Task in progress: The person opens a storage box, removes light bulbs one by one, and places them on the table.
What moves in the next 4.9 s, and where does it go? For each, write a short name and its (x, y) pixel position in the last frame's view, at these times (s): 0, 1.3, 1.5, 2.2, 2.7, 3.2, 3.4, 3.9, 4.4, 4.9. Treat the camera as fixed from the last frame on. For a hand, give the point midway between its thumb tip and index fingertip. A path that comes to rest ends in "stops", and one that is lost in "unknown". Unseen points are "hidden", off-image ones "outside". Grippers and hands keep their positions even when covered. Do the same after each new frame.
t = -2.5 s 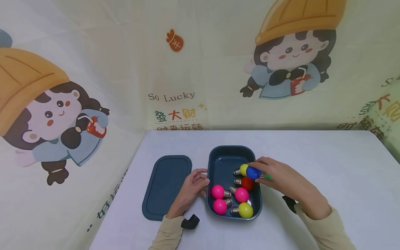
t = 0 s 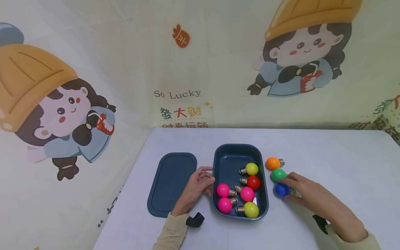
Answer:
pink light bulb: (224, 191) (224, 191) (224, 191) (224, 191) (224, 191) (223, 192) (223, 191) (225, 190) (227, 187) (236, 183)
right hand: (284, 196) (267, 188) (259, 188) (236, 187) (224, 188) (219, 191) (219, 191) (221, 193) (224, 192) (232, 190)

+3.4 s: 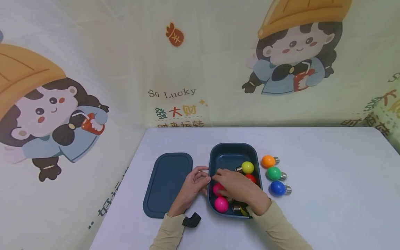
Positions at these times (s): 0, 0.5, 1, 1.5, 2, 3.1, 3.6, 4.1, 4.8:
pink light bulb: (219, 189) (220, 187) (223, 185) (231, 181) (242, 176) (260, 155) (263, 149) (266, 147) (266, 150)
right hand: (215, 189) (217, 191) (219, 190) (227, 187) (238, 184) (258, 163) (261, 156) stops

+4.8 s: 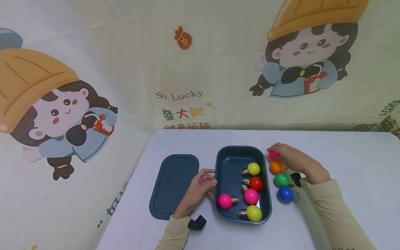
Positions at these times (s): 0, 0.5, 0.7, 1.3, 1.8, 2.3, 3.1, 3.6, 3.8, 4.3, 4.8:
right hand: (272, 160) (271, 160) (271, 159) (265, 161) (253, 168) (241, 176) (228, 191) (224, 198) (224, 201) (224, 202) (228, 199)

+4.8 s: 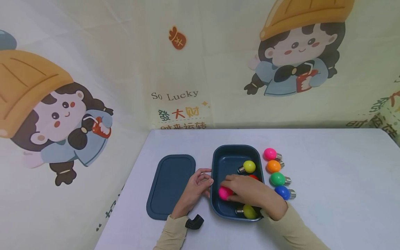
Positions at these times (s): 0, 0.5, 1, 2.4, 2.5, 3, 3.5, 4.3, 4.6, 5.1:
pink light bulb: (226, 192) (231, 190) (244, 188) (278, 194) (280, 195) (284, 201) (287, 206) stops
right hand: (224, 197) (232, 195) (245, 193) (279, 203) (281, 203) (285, 210) (289, 215) (288, 216) (289, 214) (286, 207)

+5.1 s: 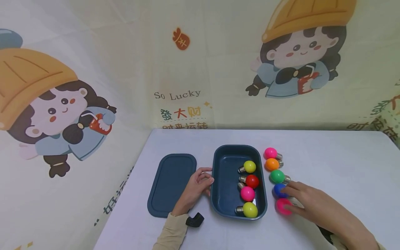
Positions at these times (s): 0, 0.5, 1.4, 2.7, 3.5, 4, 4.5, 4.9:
yellow light bulb: (249, 167) (249, 167) (249, 167) (247, 166) (245, 167) (245, 166) (252, 166) (258, 165)
right hand: (285, 207) (276, 195) (257, 173) (246, 171) (245, 172) (245, 170) (251, 172) (259, 171)

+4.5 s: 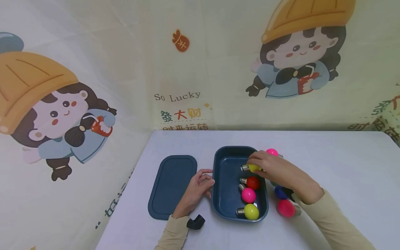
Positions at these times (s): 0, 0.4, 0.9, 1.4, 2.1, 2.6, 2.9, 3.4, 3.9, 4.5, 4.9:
yellow light bulb: (253, 167) (260, 167) (271, 164) (281, 161) (296, 160) (303, 162) stops
right hand: (253, 174) (261, 173) (270, 171) (281, 168) (295, 166) (301, 167) (303, 168) (303, 167) (303, 167) (299, 167) (292, 166)

